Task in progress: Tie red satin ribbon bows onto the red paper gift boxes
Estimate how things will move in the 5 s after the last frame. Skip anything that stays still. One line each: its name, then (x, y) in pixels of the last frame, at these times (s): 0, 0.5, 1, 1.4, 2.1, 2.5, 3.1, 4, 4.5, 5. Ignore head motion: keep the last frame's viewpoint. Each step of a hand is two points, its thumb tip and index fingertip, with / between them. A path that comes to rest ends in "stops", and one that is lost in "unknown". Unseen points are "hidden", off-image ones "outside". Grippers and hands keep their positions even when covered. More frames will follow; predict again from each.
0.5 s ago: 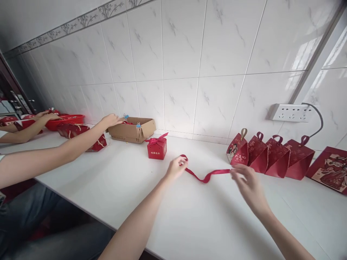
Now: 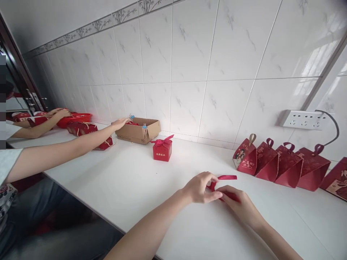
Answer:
red satin ribbon: (220, 188) (230, 177) (148, 156) (127, 156) stops
red paper gift box: (162, 150) (162, 150) (162, 150) (162, 150) (215, 179) (234, 181) (224, 183) (218, 175) stops
red satin bow ribbon: (163, 142) (163, 142) (163, 142) (163, 142) (214, 159) (232, 177) (224, 185) (221, 177) stops
left hand: (223, 198)/(223, 187) (207, 173)/(210, 182) (135, 145)/(141, 146) (151, 146)/(141, 142) (205, 178)/(207, 159) (216, 165)/(218, 157) (219, 196)/(210, 158) (214, 190)/(209, 162) (213, 190)/(210, 162) unknown
right hand: (219, 193)/(217, 196) (248, 174)/(246, 176) (229, 181)/(228, 188) (221, 188)/(220, 194) (244, 170)/(233, 174) (249, 174)/(233, 174) (235, 176)/(227, 168) (236, 186)/(236, 194) (242, 191)/(244, 199) (266, 204)/(270, 210)

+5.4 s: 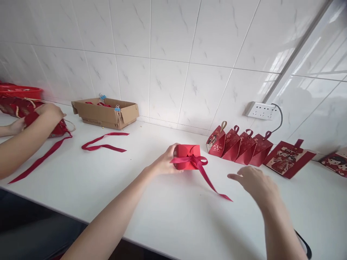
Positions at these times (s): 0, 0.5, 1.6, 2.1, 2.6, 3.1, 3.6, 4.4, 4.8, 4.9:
red paper gift box: (187, 157) (192, 159) (194, 160) (195, 162) (194, 158) (194, 161) (196, 165) (192, 182) stops
red satin bow ribbon: (195, 161) (200, 163) (192, 180) (192, 181) (182, 183) (193, 178) (199, 183) (197, 172) (194, 174) (194, 173)
left hand: (187, 171)/(185, 147) (188, 168)/(187, 151) (196, 168)/(179, 142) (199, 172)/(182, 143) (194, 164)/(189, 162) (188, 161)/(192, 155) (192, 166)/(196, 161) (194, 164)/(193, 167) (193, 166)/(192, 170) (193, 166)/(191, 169)
right hand: (226, 175)/(232, 176) (183, 172)/(181, 177) (203, 158)/(203, 163) (205, 158)/(203, 163) (205, 159)/(204, 164) (204, 161)/(204, 165) (201, 168)/(198, 169) (201, 164)/(199, 169) (198, 165)/(197, 171) (198, 164)/(198, 171)

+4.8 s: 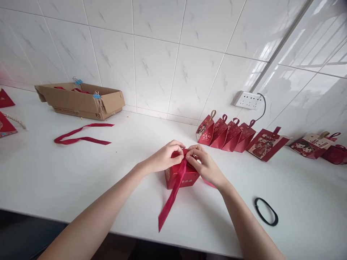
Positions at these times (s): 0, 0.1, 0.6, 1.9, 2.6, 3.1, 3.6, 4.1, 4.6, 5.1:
red paper gift box: (182, 173) (182, 173) (182, 180) (182, 178) (185, 185) stops
red satin bow ribbon: (183, 164) (183, 163) (185, 168) (195, 159) (198, 133) (200, 133) (197, 125) (188, 123) (194, 132) (188, 137)
left hand: (182, 157)/(181, 160) (182, 156)/(180, 160) (181, 161)/(178, 163) (185, 151)/(189, 157) (184, 119)/(190, 104) (193, 109)/(189, 114) (199, 125)/(196, 128) (194, 113)/(191, 127) (203, 125)/(196, 140) (188, 135)/(197, 133)
right hand: (186, 155)/(185, 161) (187, 154)/(187, 161) (190, 165)/(190, 168) unknown

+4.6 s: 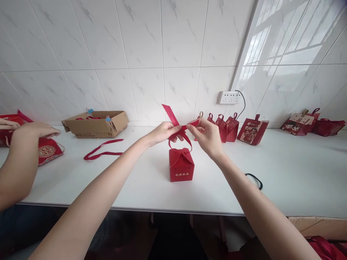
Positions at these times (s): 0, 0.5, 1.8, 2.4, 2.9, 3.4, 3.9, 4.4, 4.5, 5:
red paper gift box: (181, 165) (181, 165) (181, 165) (181, 165) (181, 165) (181, 165) (180, 171) stops
red satin bow ribbon: (181, 131) (180, 135) (182, 156) (182, 158) (183, 155) (181, 156) (180, 161) (177, 157) (178, 157) (181, 156)
left hand: (184, 125)/(184, 135) (178, 133)/(184, 131) (153, 162)/(152, 162) (152, 166)/(148, 169) (153, 165)/(151, 156) (169, 158)/(166, 166) (169, 161)/(167, 166) (175, 157)/(168, 163) (177, 158)/(171, 162) (181, 150)/(182, 151)
right hand: (188, 126)/(188, 129) (186, 135)/(185, 129) (216, 157)/(217, 161) (218, 155)/(219, 160) (205, 154)/(204, 156) (196, 154)/(196, 162) (190, 157)/(190, 164) (182, 156)/(175, 160) (182, 157)/(177, 159) (183, 158)/(181, 160)

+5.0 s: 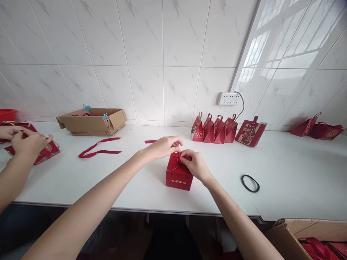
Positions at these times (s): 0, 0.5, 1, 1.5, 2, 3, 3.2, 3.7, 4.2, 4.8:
red paper gift box: (179, 173) (180, 175) (180, 174) (179, 175) (179, 174) (177, 177) (177, 177) (178, 176) (179, 175) (174, 151)
red satin bow ribbon: (178, 155) (180, 157) (175, 157) (177, 159) (180, 156) (180, 159) (180, 162) (177, 161) (179, 164) (173, 143)
left hand: (179, 149)/(180, 151) (179, 161)/(181, 163) (170, 156)/(172, 158) (180, 156)/(174, 158) (177, 158)/(179, 159) (178, 155)/(182, 162) (178, 156)/(181, 162) (168, 158)/(170, 165) (166, 162)/(165, 169) (163, 142)/(165, 147)
right hand: (181, 157)/(179, 160) (182, 156)/(182, 159) (182, 157)/(181, 160) (180, 158)/(176, 159) (183, 157)/(181, 157) (185, 158)/(185, 156) (183, 163)/(184, 165) (184, 160)/(183, 164) (193, 164)/(192, 169) (181, 143)/(182, 146)

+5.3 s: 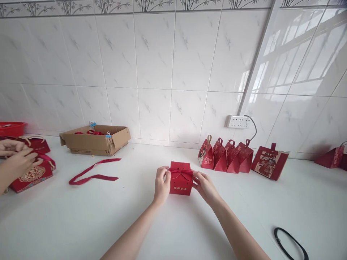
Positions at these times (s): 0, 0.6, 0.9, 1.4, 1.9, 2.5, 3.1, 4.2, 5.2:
red paper gift box: (181, 179) (181, 184) (180, 187) (182, 185) (182, 185) (184, 187) (184, 175) (177, 182) (170, 215)
red satin bow ribbon: (181, 172) (180, 175) (181, 177) (182, 174) (182, 175) (184, 177) (183, 175) (174, 179) (173, 193)
left hand: (168, 171)/(171, 175) (168, 177)/(173, 178) (175, 173)/(173, 179) (173, 173)/(171, 180) (172, 175)/(174, 178) (171, 176)/(172, 178) (173, 174)/(171, 179) (176, 175)/(172, 175) (178, 196)/(181, 185)
right hand: (193, 171)/(190, 176) (192, 174)/(193, 182) (190, 173)/(190, 182) (192, 173)/(194, 182) (194, 174)/(193, 178) (197, 174)/(194, 178) (198, 172)/(201, 182) (189, 182)/(188, 181) (189, 182)/(191, 190)

